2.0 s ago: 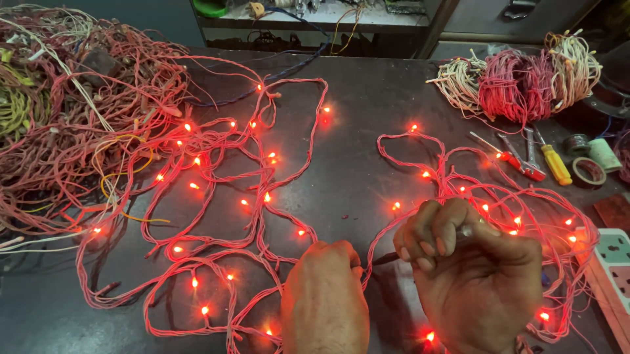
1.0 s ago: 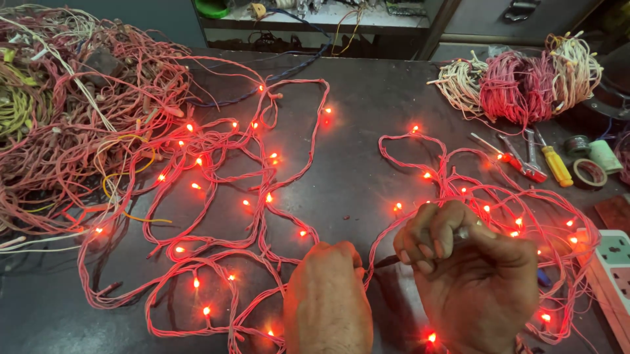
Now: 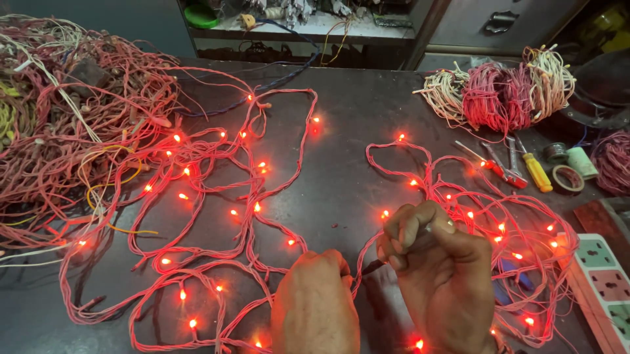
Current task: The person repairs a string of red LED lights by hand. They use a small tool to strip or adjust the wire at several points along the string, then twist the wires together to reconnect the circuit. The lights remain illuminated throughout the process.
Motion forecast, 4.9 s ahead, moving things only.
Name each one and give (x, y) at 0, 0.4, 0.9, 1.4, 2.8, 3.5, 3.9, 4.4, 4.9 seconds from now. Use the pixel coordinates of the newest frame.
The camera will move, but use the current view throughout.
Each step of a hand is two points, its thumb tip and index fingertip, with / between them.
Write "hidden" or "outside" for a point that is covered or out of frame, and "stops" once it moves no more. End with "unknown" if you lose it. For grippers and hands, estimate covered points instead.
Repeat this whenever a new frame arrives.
small dark pen-like tool: (399, 248) (399, 247) (434, 242) (395, 259) (430, 244) (401, 254) stops
left hand: (343, 283)/(340, 273) (342, 281)/(341, 274) (335, 285)/(336, 274) (346, 251)/(336, 246) (334, 275)/(326, 268) (333, 268)/(325, 265) (333, 273)/(327, 267) (348, 272)/(333, 266) (346, 273)/(332, 267)
right hand: (449, 225)/(414, 245) (447, 224)/(414, 246) (462, 215)/(440, 232) (365, 257)/(363, 268) (431, 225)/(400, 231) (471, 238)/(429, 259) (470, 237)/(430, 254) (463, 234)/(424, 258) (465, 233)/(428, 257)

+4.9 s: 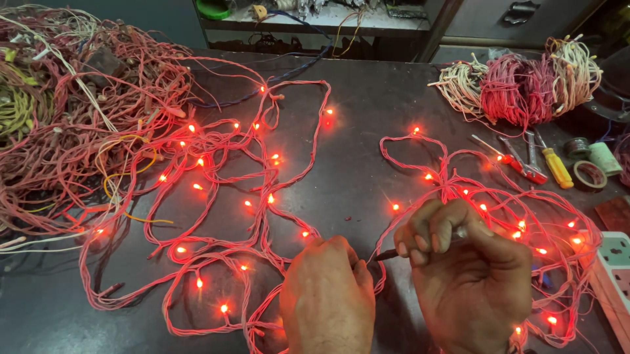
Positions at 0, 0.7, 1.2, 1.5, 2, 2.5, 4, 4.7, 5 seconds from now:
small dark pen-like tool: (418, 245) (417, 245) (412, 239) (408, 241) (415, 243) (409, 242) (417, 230) (417, 231) (485, 211)
left hand: (360, 266)/(345, 260) (360, 266)/(347, 260) (361, 270)/(349, 264) (362, 269)/(349, 265) (361, 266)/(347, 260) (362, 267)/(347, 262) (360, 270)/(348, 263) (359, 270)/(349, 264) (357, 250)/(343, 248)
right hand: (487, 227)/(447, 251) (485, 225)/(446, 249) (472, 213)/(435, 234) (466, 222)/(430, 238) (480, 224)/(444, 241) (468, 221)/(433, 239) (475, 195)/(450, 213) (477, 194)/(448, 212) (559, 184)/(516, 206)

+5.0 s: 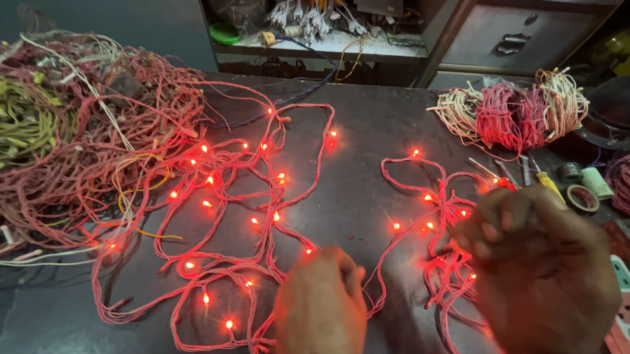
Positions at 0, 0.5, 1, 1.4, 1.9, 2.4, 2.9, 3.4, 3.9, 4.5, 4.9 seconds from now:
small dark pen-like tool: (482, 234) (482, 249) (481, 263) (481, 275) (580, 226) (558, 235) (541, 242) (571, 243) (603, 244) hidden hidden
left hand: (360, 269)/(346, 266) (272, 229)/(259, 232) (280, 250)/(275, 244) (334, 305)/(332, 289) (207, 275)/(205, 253) (96, 269)/(92, 231) (231, 319)/(245, 299) (328, 344)/(341, 327) (275, 296)/(273, 264) (246, 306)/(246, 261) (252, 323)/(255, 301)
right hand: (550, 210)/(511, 230) (389, 323)/(372, 303) (407, 288)/(399, 268) (424, 264)/(425, 243) (517, 208)/(517, 198) (521, 223)/(522, 209) (490, 240)/(491, 231) (375, 326)/(365, 302) (510, 238)/(502, 220) (508, 259)/(497, 236) (408, 315)/(399, 282)

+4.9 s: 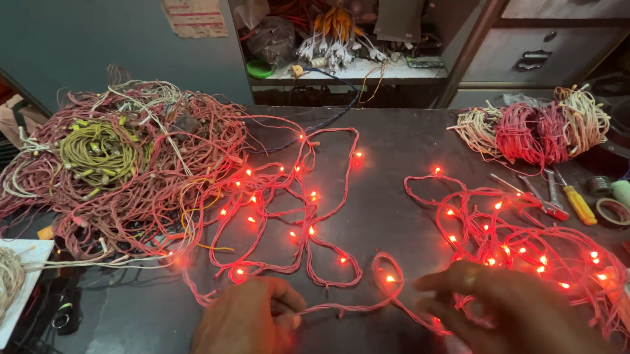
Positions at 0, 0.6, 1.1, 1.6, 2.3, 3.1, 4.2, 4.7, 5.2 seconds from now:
small dark pen-like tool: hidden hidden hidden hidden (463, 301) (466, 297) hidden hidden (463, 325)
left hand: (291, 324)/(293, 305) (355, 336)/(361, 330) (355, 333)/(350, 321) (386, 325)/(372, 315) (395, 269)/(389, 293) (393, 271)/(394, 276) (387, 309)/(374, 301) (377, 302)/(370, 299) (382, 300)/(366, 299)
right hand: (433, 321)/(424, 290) (436, 326)/(438, 311) (419, 341)/(415, 329) (412, 316)/(408, 302) (422, 309)/(415, 299) (423, 304)/(421, 292) (426, 318)/(421, 311) (483, 266)/(477, 281) (427, 344)/(415, 337)

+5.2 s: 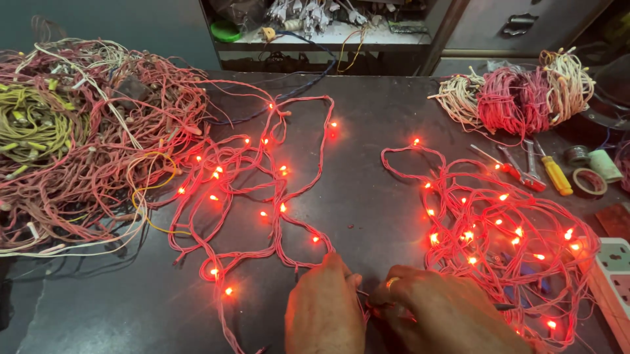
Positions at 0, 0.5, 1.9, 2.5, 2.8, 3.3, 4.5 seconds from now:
small dark pen-like tool: (438, 301) (403, 297) (414, 273) (407, 276) (406, 276) (407, 276) (400, 275)
left hand: (355, 279)/(340, 278) (356, 286)/(343, 284) (354, 321)/(350, 287) (351, 320)/(351, 291) (350, 320)/(351, 292) (346, 319)/(352, 295) (347, 321)/(351, 298)
right hand: (401, 321)/(389, 314) (382, 306)/(390, 295) (481, 260)/(446, 276) (476, 261)/(442, 281) (473, 262)/(439, 280) (474, 265)/(440, 283) (456, 260)/(423, 276)

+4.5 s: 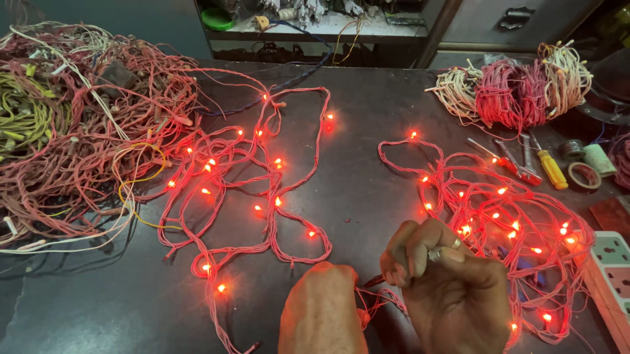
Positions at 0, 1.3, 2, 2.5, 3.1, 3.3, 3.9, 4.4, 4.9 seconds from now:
left hand: (343, 316)/(348, 293) (342, 294)/(342, 283) (341, 291)/(343, 284) (343, 290)/(343, 281) (352, 290)/(342, 278) stops
right hand: (457, 254)/(423, 271) (464, 256)/(433, 273) (463, 258)/(432, 274) (453, 255)/(422, 272) (461, 253)/(434, 272) (463, 255)/(436, 276) (462, 256)/(430, 274) stops

